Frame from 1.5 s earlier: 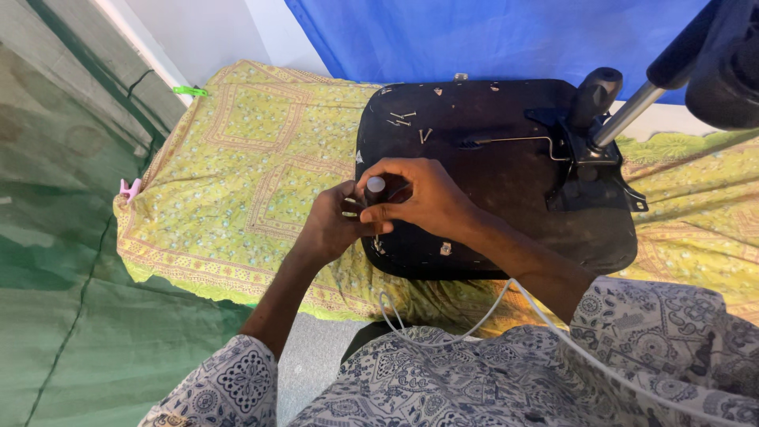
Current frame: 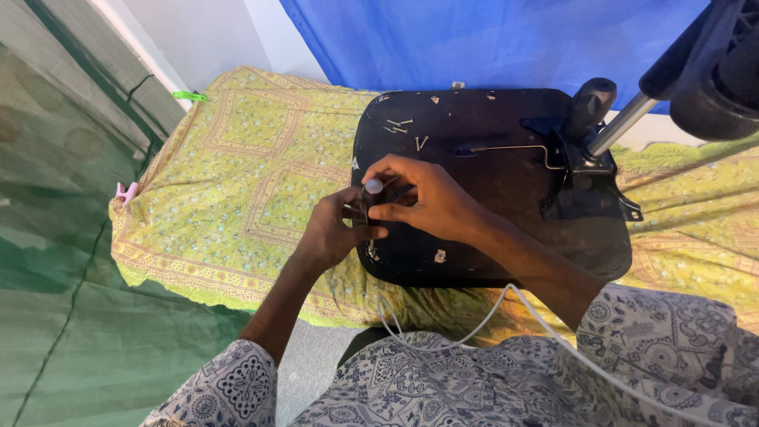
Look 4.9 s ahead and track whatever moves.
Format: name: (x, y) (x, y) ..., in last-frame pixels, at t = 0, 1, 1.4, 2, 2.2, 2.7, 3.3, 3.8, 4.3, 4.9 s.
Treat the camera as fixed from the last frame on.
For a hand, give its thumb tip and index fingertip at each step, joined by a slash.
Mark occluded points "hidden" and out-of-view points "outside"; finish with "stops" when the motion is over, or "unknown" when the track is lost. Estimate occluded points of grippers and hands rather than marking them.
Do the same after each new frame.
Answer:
left hand: (384, 235)/(372, 212) (375, 231)/(374, 204) (377, 238)/(372, 210) (381, 234)/(375, 205) (379, 233)/(375, 205) (382, 233)/(377, 206) (381, 234)/(377, 207) (378, 235)/(372, 207) (375, 236)/(371, 210) (384, 234)/(367, 184)
right hand: (378, 214)/(370, 184) (366, 210)/(362, 182) (366, 214)/(358, 183) (369, 213)/(365, 181) (370, 212)/(349, 180) (377, 210)/(355, 178) (380, 202)/(363, 175) (370, 210)/(361, 180) (373, 211)/(353, 179) (366, 219)/(354, 190)

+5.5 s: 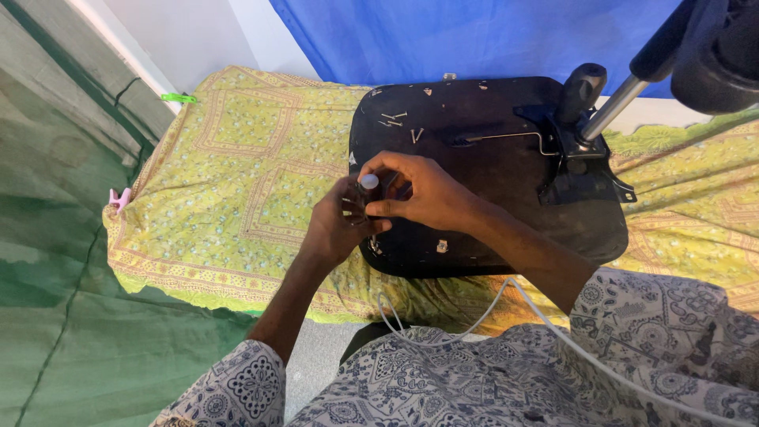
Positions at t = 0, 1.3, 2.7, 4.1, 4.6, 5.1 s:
left hand: (386, 226)/(367, 187) (374, 220)/(367, 199) (376, 225)/(372, 203) (382, 218)/(363, 178) (382, 218)/(370, 179) (379, 219)/(371, 203)
right hand: (369, 212)/(360, 179) (375, 196)/(356, 170) (374, 207)/(356, 174) (372, 210)/(373, 173) stops

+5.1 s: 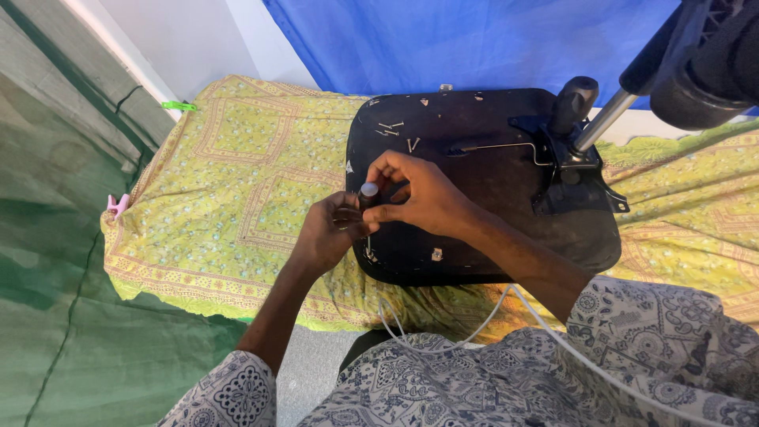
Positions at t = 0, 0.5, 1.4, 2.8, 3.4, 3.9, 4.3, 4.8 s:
left hand: (375, 228)/(367, 212) (375, 226)/(365, 207) (381, 230)/(371, 215) (384, 229)/(370, 205) (382, 225)/(363, 198) (388, 228)/(373, 196) (380, 227)/(371, 194) (378, 227)/(365, 197)
right hand: (368, 218)/(370, 185) (364, 221)/(353, 188) (368, 217)/(365, 186) (369, 214)/(359, 180) (364, 216)/(361, 184) (369, 215)/(364, 185) (369, 211)/(363, 180) (371, 208)/(355, 178)

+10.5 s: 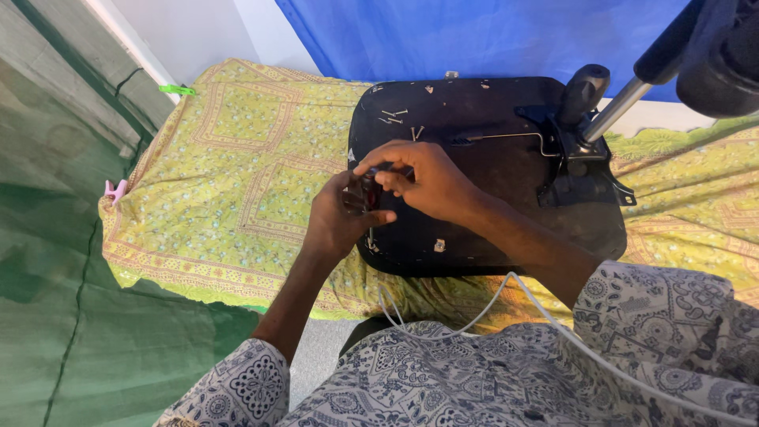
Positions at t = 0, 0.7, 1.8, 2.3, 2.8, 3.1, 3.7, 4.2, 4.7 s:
right hand: (375, 179)/(358, 170) (370, 200)/(364, 175) (372, 204)/(352, 172) (375, 204)/(354, 168) (376, 206)/(350, 178) (376, 205)/(357, 180) (381, 207)/(365, 166) (381, 209)/(370, 171) (379, 202)/(372, 171)

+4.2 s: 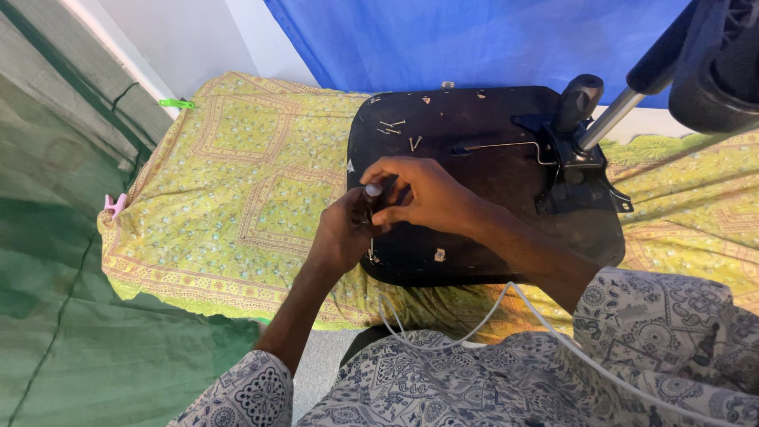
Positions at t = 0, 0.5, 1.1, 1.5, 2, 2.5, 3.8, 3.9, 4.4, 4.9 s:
left hand: (387, 225)/(379, 198) (383, 226)/(374, 201) (389, 225)/(371, 186) (389, 233)/(361, 178) (394, 230)/(378, 185) (386, 222)/(375, 192) (386, 230)/(374, 192) (380, 227)/(373, 192) (381, 229)/(370, 196) (378, 234)/(377, 200)
right hand: (381, 222)/(369, 184) (378, 214)/(371, 183) (382, 216)/(371, 179) (372, 226)/(377, 196) (379, 212)/(372, 186) (379, 209)/(358, 181) (366, 221)/(370, 195) (368, 220)/(362, 189) (361, 219)/(373, 194) (369, 221)/(360, 198)

